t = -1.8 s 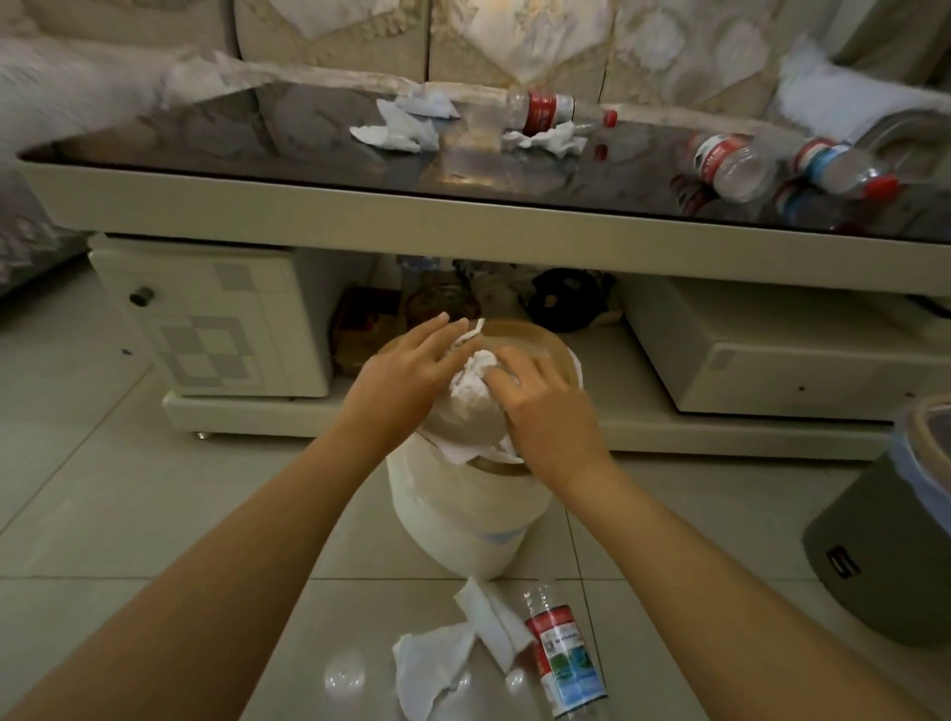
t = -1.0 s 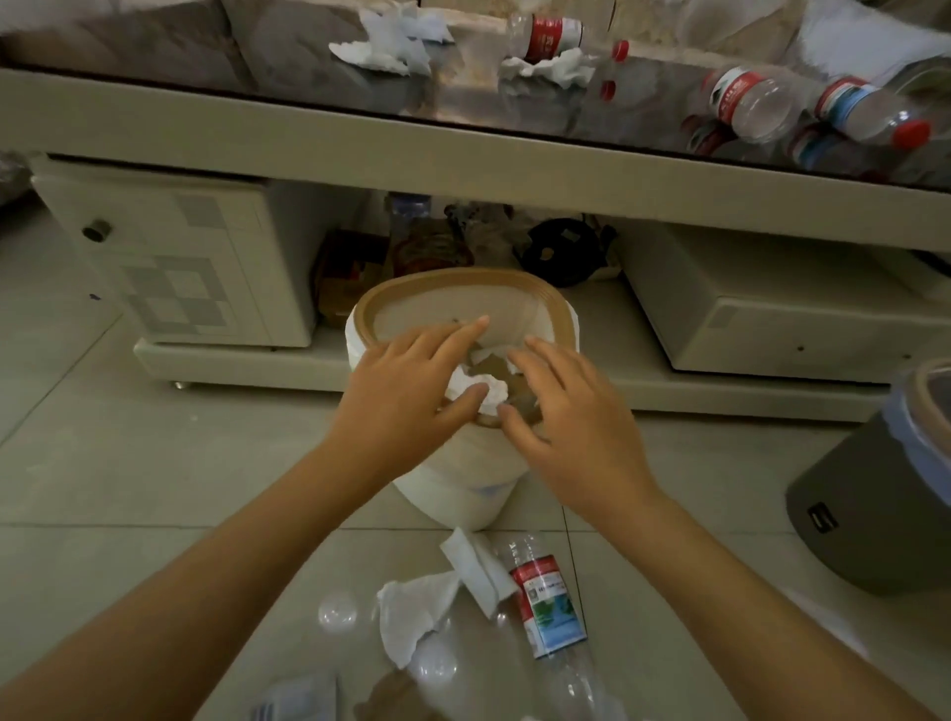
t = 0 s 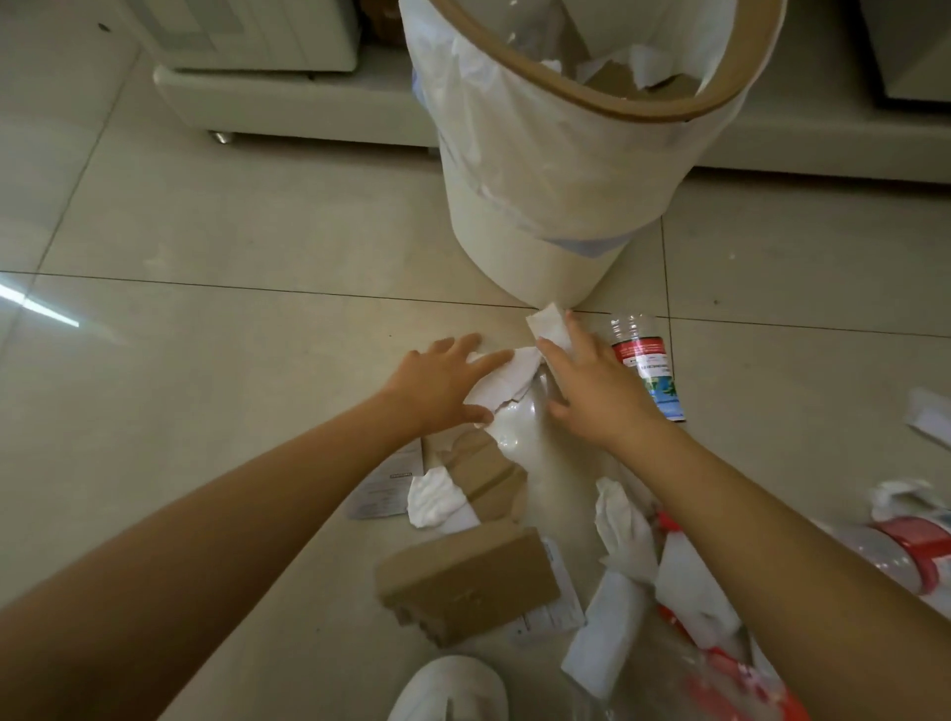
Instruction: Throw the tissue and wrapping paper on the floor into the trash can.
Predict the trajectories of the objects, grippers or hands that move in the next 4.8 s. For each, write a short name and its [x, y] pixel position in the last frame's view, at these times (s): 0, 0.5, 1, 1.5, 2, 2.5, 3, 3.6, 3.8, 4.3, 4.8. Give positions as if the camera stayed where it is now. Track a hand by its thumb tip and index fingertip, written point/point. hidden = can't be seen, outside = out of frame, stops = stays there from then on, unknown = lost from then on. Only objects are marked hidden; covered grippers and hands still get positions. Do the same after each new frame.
white tissue sheet: [505, 379] [505, 384] [417, 440] [409, 485] [427, 481] [482, 475] [482, 488] [512, 456] [524, 410] [684, 24] [641, 52]
folded white tissue: [550, 324] [565, 365] [493, 448] [462, 503] [460, 509] [517, 511] [546, 516] [581, 513] [616, 489] hidden outside
torn brown cardboard scrap: [486, 473] [486, 473] [486, 473] [486, 473] [505, 480] [526, 488] [549, 496] [553, 481] [574, 436] [659, 142] hidden
grey wrapper with barcode: [386, 483] [386, 483] [386, 483] [386, 475] [385, 467] [385, 459] [377, 472] [408, 458] [378, 403] [345, 41] [448, 40]
left hand: [490, 415]/[508, 344] [476, 382]/[496, 365] [408, 437]/[418, 409] [423, 504]/[402, 409] [442, 516]/[426, 420] [501, 502]/[477, 432] [498, 464]/[489, 414] [511, 460]/[512, 421] [496, 423]/[522, 384] [629, 67]/outside outside
right hand: [551, 391]/[541, 334] [563, 402]/[553, 392] [542, 423]/[525, 414] [488, 489]/[472, 403] [497, 495]/[458, 433] [536, 471]/[505, 422] [560, 483]/[524, 437] [568, 458]/[546, 425] [597, 452]/[572, 412] [768, 132]/[770, 65] [655, 30]/outside

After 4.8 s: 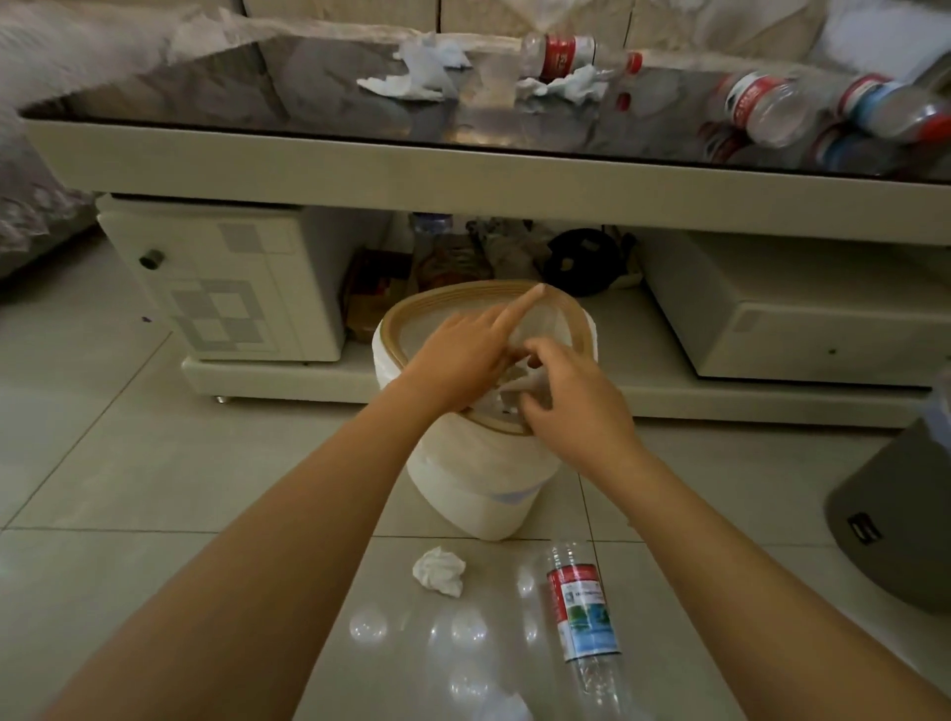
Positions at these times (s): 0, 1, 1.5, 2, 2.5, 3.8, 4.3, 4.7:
small crumpled tissue ball: [438, 571] [459, 590] hidden hidden hidden hidden hidden hidden
grey wrapper with barcode: [401, 394] [477, 367] [477, 367] [477, 367] [477, 367] [477, 367] hidden hidden
white tissue strip: [505, 709] [505, 709] outside outside outside outside [502, 397] hidden
large crumpled white tissue: outside outside outside outside outside [675, 663] [530, 372] [496, 348]
left hand: [521, 348]/[536, 283] [452, 623]/[467, 577] outside/[519, 683] outside/[508, 695] [575, 718]/[598, 680] [534, 639]/[576, 610] [500, 374]/[504, 332] [485, 340]/[497, 284]
right hand: [520, 386]/[515, 348] [541, 697]/[530, 629] outside/[565, 691] outside outside [689, 675]/[664, 637] [534, 393]/[532, 347] [499, 353]/[494, 301]

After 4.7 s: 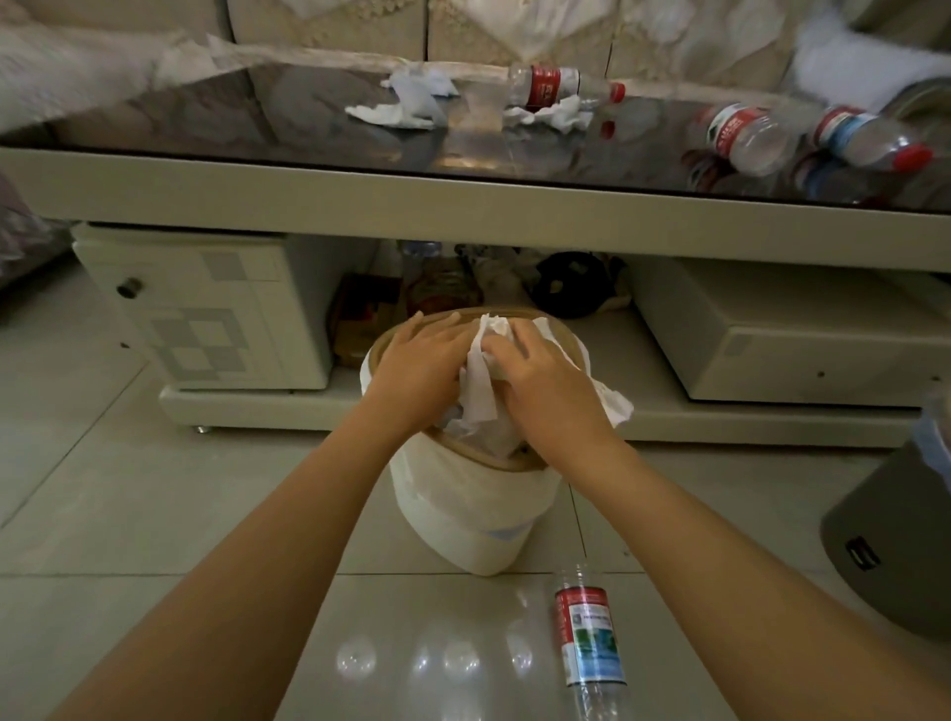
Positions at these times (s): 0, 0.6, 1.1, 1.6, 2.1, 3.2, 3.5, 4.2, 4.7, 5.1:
large crumpled white tissue: [487, 379] [497, 414] stops
plastic bottle with red cap: outside outside outside outside outside outside outside [739, 622] stops
folded white tissue: [868, 674] [868, 674] [868, 674] [868, 674] [868, 674] outside [896, 645] outside outside outside
left hand: [477, 370]/[487, 312] [465, 382]/[491, 339] [661, 563]/[686, 505] outside/[866, 677] outside/[894, 700] outside outside/[904, 680] outside outside outside
right hand: [490, 384]/[485, 331] [485, 407]/[481, 369] [716, 607]/[721, 544] outside outside outside outside outside outside outside

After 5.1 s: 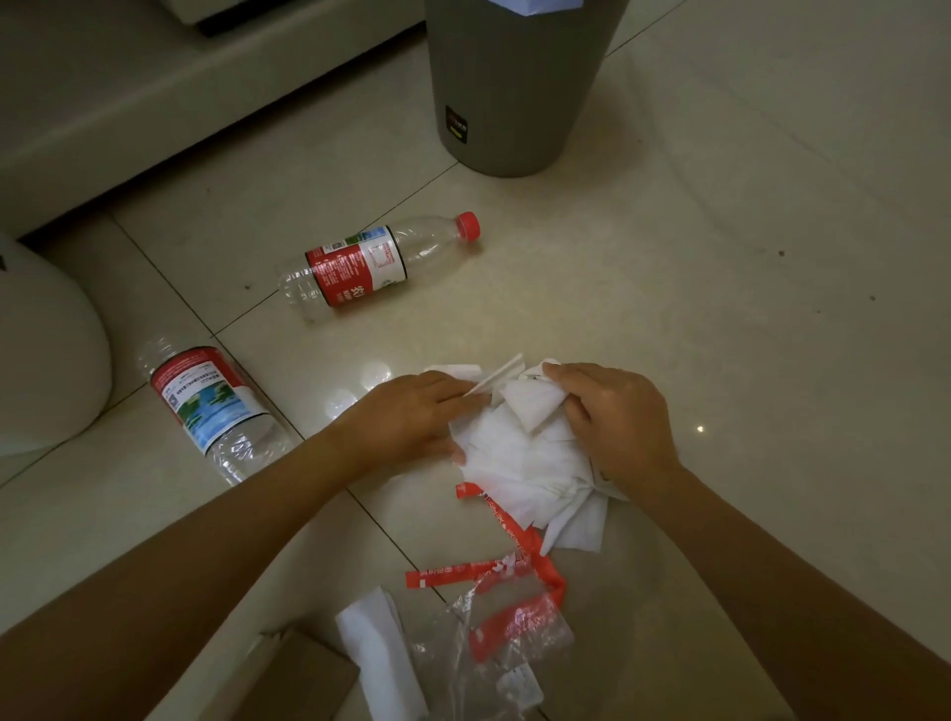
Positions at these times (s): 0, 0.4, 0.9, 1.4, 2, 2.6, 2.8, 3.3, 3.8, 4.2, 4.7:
folded white tissue: [483, 378] [486, 372] [270, 265] outside outside outside hidden hidden hidden hidden hidden
small crumpled white tissue: [532, 395] [530, 400] [383, 351] outside outside outside hidden hidden hidden hidden hidden
tissues with printed wrapper: [532, 473] [532, 473] [532, 473] [532, 473] [532, 473] [532, 473] [532, 473] [557, 459] [524, 431] [486, 420] [455, 405]
left hand: [456, 452]/[480, 397] [436, 414]/[467, 390] [212, 348]/[231, 294] outside outside [249, 370]/[215, 274] [403, 425]/[391, 330] [527, 483]/[534, 403] [464, 418]/[484, 393] [431, 431]/[452, 391] [371, 416]/[396, 386]
right hand: [572, 388]/[551, 368] [571, 391]/[552, 366] [403, 316]/[373, 286] unknown

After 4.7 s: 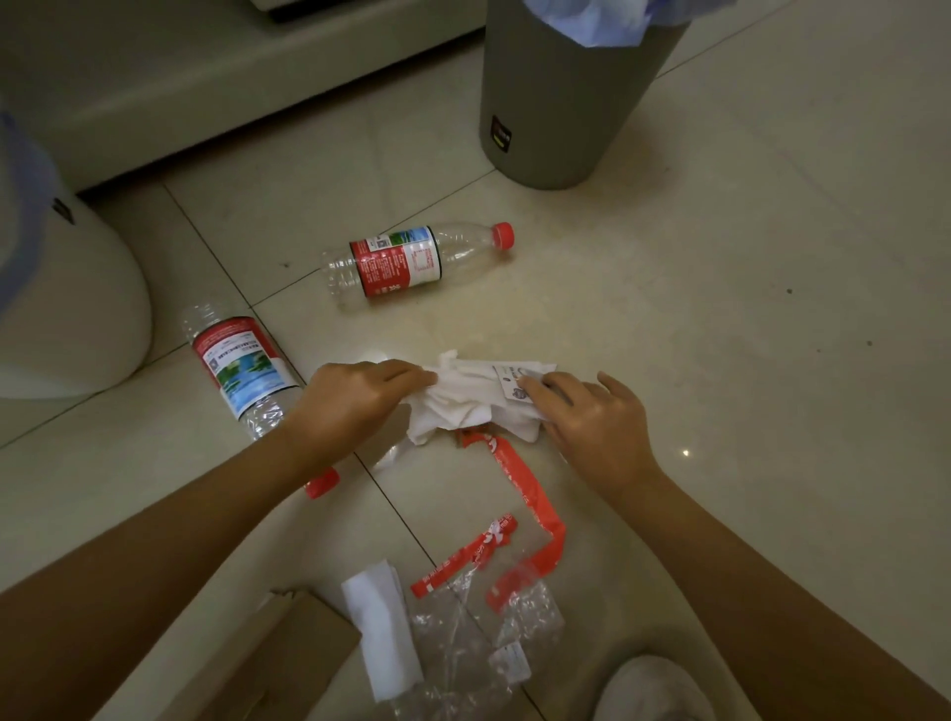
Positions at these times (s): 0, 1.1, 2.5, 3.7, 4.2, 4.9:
tissues with printed wrapper: [475, 398] outside outside stops
clear plastic wrapper with red strips: [490, 595] [490, 595] [490, 595] [490, 595] [490, 595] [483, 666]
wrinkled white tissue: hidden [403, 419] [403, 419] [446, 428] [433, 544] [443, 634]
small blue and white wrapper: hidden [514, 450] [514, 450] [541, 451] [516, 454] [514, 572]
left hand: [395, 400]/[423, 375] outside [55, 249]/[53, 169] [409, 419]/[431, 412] [374, 506]/[406, 489] [418, 584]/[454, 545]
right hand: [548, 396]/[534, 379] outside [195, 248]/[169, 183] [560, 469]/[531, 419] [530, 463]/[508, 447] [532, 701]/[473, 584]

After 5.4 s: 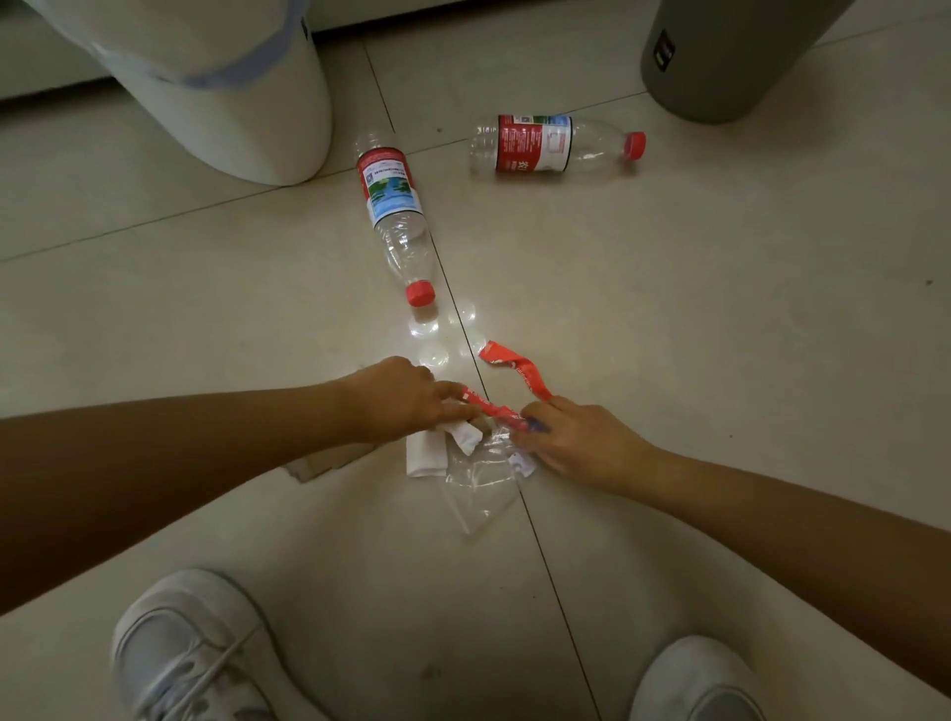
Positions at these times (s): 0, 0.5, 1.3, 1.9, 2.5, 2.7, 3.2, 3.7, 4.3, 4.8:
brown cardboard box piece: [330, 459] [330, 459] [330, 459] [330, 459] [330, 459] [330, 459] [330, 459] [330, 459] [330, 459] [338, 381]
clear plastic wrapper with red strips: [498, 439] [537, 373] [507, 225] outside outside outside outside outside hidden hidden
folded white tissue: [426, 452] [452, 403] [363, 121] outside hidden hidden hidden hidden hidden hidden
wrinkled white tissue: [465, 434] [466, 403] [339, 77] outside hidden hidden hidden hidden hidden hidden
small blue and white wrapper: [535, 424] [560, 337] [522, 148] outside hidden hidden hidden hidden hidden hidden
left hand: [414, 412]/[469, 399] [395, 389]/[465, 376] [302, 132]/[378, 87] outside outside outside outside [204, 66]/outside [331, 442]/[353, 331] [336, 381]/[341, 338]
right hand: [553, 465]/[528, 446] [603, 363]/[560, 353] [554, 235]/[525, 197] outside outside outside outside [222, 73]/outside [378, 333]/[387, 288] [397, 367]/[385, 306]

